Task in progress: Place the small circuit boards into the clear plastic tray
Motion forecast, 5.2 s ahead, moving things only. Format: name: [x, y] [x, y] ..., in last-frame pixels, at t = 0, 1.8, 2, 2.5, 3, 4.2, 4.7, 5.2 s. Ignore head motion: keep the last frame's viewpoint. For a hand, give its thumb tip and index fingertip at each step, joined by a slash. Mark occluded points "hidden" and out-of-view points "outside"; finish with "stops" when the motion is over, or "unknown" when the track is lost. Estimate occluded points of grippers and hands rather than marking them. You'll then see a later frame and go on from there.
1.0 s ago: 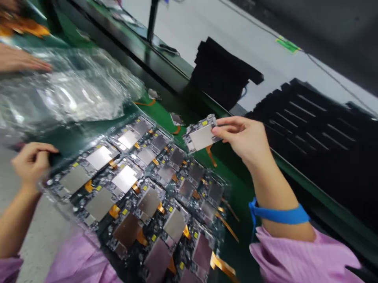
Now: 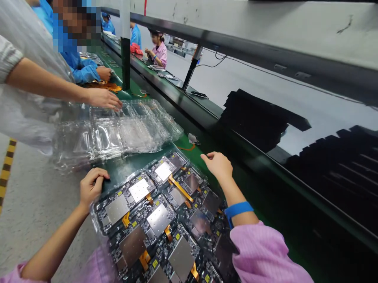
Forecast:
small circuit board with orange ribbon: hidden [223, 179] [227, 182] [215, 167] [174, 161] stops
small circuit board with orange ribbon: [193, 139] [193, 139] [193, 139] [193, 139] [193, 139] [218, 176] [216, 167] [183, 203]
left hand: [103, 175]/[107, 181] [151, 154]/[161, 152] [151, 156]/[160, 153] stops
right hand: [202, 155]/[206, 158] [218, 178]/[230, 180] [220, 181]/[234, 181] [223, 162]/[221, 158] [182, 157]/[181, 156] [219, 173]/[230, 177] [224, 168]/[224, 166] [188, 190]/[189, 188]

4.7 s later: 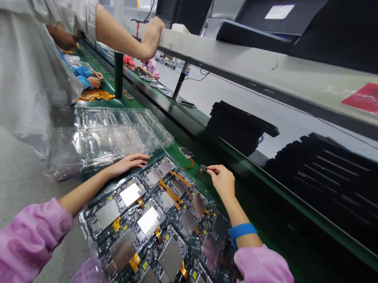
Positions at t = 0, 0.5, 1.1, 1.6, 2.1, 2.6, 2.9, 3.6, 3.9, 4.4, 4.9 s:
small circuit board with orange ribbon: [202, 170] [170, 203] [169, 197] stops
small circuit board with orange ribbon: [187, 153] [187, 153] [187, 153] [197, 165] [198, 168] [200, 161] [180, 188] [182, 184] stops
small circuit board with orange ribbon: hidden hidden hidden [169, 147] [169, 147] [169, 147] [169, 147] [169, 147] [169, 147] [198, 162] [204, 166]
right hand: [209, 170]/[208, 168] [176, 191]/[177, 190] [194, 163]/[196, 167] [206, 171]/[202, 164] [194, 168]/[210, 168] [207, 159]/[207, 156] [186, 178]/[185, 175] [192, 169]/[191, 170] [194, 167]/[200, 164] [196, 163]/[208, 168] [210, 163]/[212, 164]

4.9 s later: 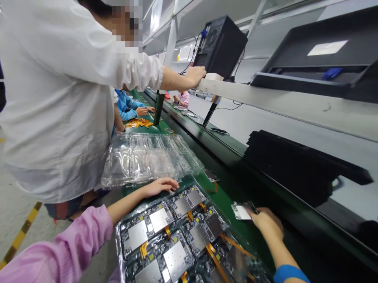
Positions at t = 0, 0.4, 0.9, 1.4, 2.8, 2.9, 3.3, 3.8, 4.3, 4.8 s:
small circuit board with orange ribbon: [242, 211] [277, 260] outside outside stops
small circuit board with orange ribbon: [211, 176] [211, 176] [211, 176] [211, 176] [224, 202] [225, 203] [223, 204] [272, 253] [230, 262] [235, 268]
left hand: [174, 189]/[178, 187] [172, 194]/[174, 192] [173, 196]/[172, 193] [173, 194]/[173, 193] [176, 190]/[178, 192] [176, 190]/[177, 192] [174, 192]/[175, 194] [172, 192]/[173, 194] stops
right hand: [249, 208]/[252, 210] [269, 240]/[264, 229] [227, 274]/[226, 266] [248, 227]/[253, 233] [220, 199]/[232, 204] [221, 201]/[232, 202] [228, 205]/[222, 201] [285, 241]/[274, 229] [238, 248]/[231, 243] outside/[231, 251]

